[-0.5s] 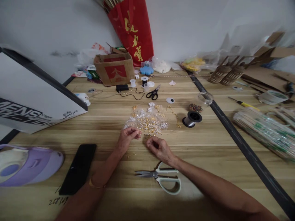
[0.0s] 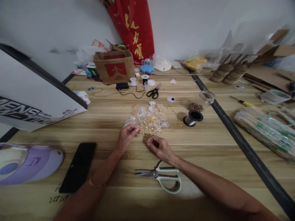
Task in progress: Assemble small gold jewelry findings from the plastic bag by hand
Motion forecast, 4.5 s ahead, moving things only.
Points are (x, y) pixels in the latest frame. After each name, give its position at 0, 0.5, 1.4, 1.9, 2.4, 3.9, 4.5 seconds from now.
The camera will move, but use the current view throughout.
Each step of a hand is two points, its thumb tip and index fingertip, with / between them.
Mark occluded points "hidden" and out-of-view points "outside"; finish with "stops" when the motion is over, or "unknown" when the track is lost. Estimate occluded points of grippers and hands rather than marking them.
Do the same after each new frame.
small gold finding: (140, 130) (144, 135) (147, 138) (148, 139) (148, 139) hidden hidden
left hand: (140, 130)/(139, 130) (146, 135)/(143, 137) (149, 139)/(147, 140) (149, 139)/(147, 141) (149, 140)/(148, 142) (147, 139)/(144, 142) (145, 139)/(143, 141)
right hand: (147, 144)/(148, 146) (148, 143)/(149, 145) (150, 142)/(150, 145) (150, 142)/(150, 144) (149, 142)/(150, 144) (154, 135)/(154, 136) (156, 133)/(155, 134)

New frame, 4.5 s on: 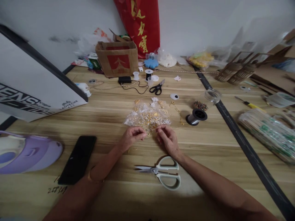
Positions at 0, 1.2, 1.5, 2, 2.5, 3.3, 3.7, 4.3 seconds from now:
thin wire strand with gold findings: (151, 133) (148, 137) (149, 136) (148, 136) (148, 136) (148, 139) (151, 138) (151, 138)
left hand: (147, 135)/(145, 137) (148, 137)/(146, 139) (147, 138)/(145, 139) (147, 137)/(145, 139) (147, 138)/(145, 139) (152, 145)/(148, 144) (148, 141)/(146, 143) (148, 143)/(146, 142)
right hand: (159, 130)/(157, 130) (148, 141)/(149, 141) (149, 140)/(149, 141) (150, 139)/(150, 142) (149, 140)/(150, 143) (149, 142)/(148, 144) (160, 131)/(158, 131) (159, 135)/(159, 138)

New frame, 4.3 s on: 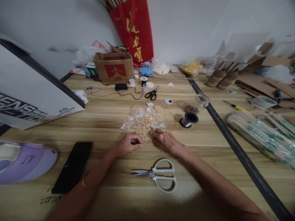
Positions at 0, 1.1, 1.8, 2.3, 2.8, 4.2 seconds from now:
left hand: (143, 146)/(141, 146) (142, 146)/(140, 146) (142, 146)/(141, 146) (143, 147)/(142, 148) (143, 147)/(142, 148) (146, 150)/(145, 153)

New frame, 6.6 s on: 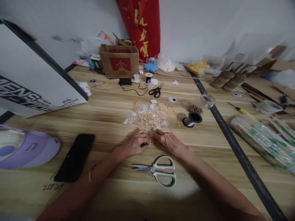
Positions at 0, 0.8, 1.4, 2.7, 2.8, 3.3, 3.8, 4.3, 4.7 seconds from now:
thin wire strand with gold findings: (151, 141) (151, 139) (150, 138) (147, 138) (147, 138) (147, 138) (147, 136) (149, 134) (149, 132)
left hand: (150, 145)/(148, 147) (148, 141)/(148, 143) (146, 140)/(146, 140) (147, 140)/(146, 143) (147, 140)/(146, 143) (146, 139)/(145, 141) (145, 138)/(143, 141) (151, 175)/(155, 178) unknown
right hand: (157, 140)/(156, 141) (157, 140)/(157, 141) (157, 140)/(156, 140) (147, 143)/(147, 141) (147, 142)/(147, 141) (149, 142)/(147, 142) (149, 143)/(148, 146) (152, 139)/(149, 140) (153, 138)/(150, 139)

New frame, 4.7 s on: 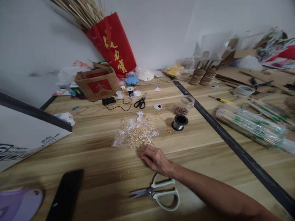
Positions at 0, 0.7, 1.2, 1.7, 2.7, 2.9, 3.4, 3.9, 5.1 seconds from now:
small gold finding: hidden hidden hidden hidden (136, 141) (136, 148) (137, 152) (138, 154) (140, 156)

